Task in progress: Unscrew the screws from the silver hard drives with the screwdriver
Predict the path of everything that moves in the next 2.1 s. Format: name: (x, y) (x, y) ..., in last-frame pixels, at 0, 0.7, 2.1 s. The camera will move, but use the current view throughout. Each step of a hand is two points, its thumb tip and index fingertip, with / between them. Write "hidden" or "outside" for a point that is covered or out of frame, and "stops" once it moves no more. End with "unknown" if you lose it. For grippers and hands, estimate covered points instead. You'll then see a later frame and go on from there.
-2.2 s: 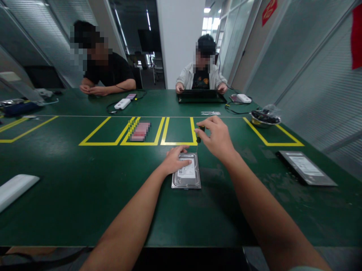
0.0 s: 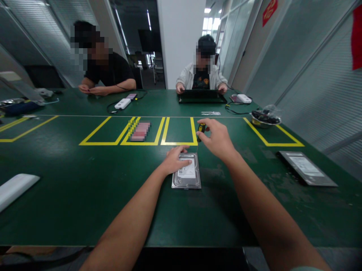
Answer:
black and yellow screwdriver: (200, 135) (210, 125) (236, 144)
right hand: (199, 132)/(198, 124) (209, 123)/(211, 115) (235, 145)/(238, 141)

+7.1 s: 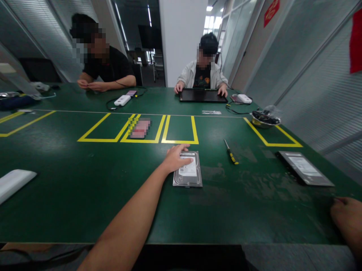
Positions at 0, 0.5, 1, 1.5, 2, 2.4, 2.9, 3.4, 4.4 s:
tiny metal screw: hidden hidden hidden (193, 156) (195, 155) (196, 155) (196, 154) (190, 149) (170, 149)
left hand: (191, 159)/(189, 146) (191, 159)/(189, 146) (192, 159)/(189, 146) (190, 154)/(191, 147) (193, 155)/(194, 153) (194, 155)/(196, 154) (195, 155)/(197, 154) (189, 150)/(191, 150) (171, 149)/(169, 149)

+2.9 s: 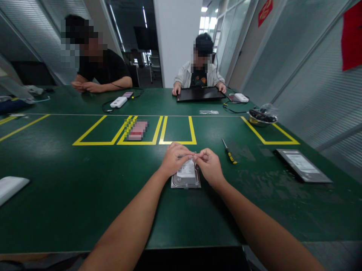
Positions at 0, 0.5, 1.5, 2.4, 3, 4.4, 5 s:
tiny metal screw: (194, 155) (187, 150) (168, 150) (170, 157) (171, 158) (175, 167) (175, 167)
left hand: (193, 155)/(195, 154) (187, 150)/(189, 151) (168, 150)/(167, 151) (169, 158)/(170, 157) (170, 159)/(172, 158) (174, 168)/(176, 169) (174, 168)/(176, 169)
right hand: (194, 157)/(200, 157) (192, 159)/(194, 159) (188, 168)/(191, 173) stops

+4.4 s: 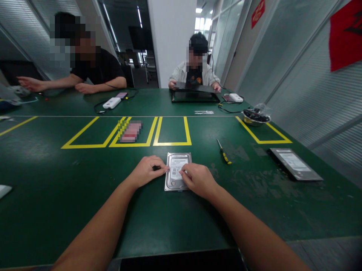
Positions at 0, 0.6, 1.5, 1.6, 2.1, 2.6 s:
right hand: (182, 172)/(185, 175) (182, 173)/(185, 175) (182, 173)/(185, 176) (182, 173)/(185, 176) (194, 159)/(196, 164) (219, 154)/(220, 150)

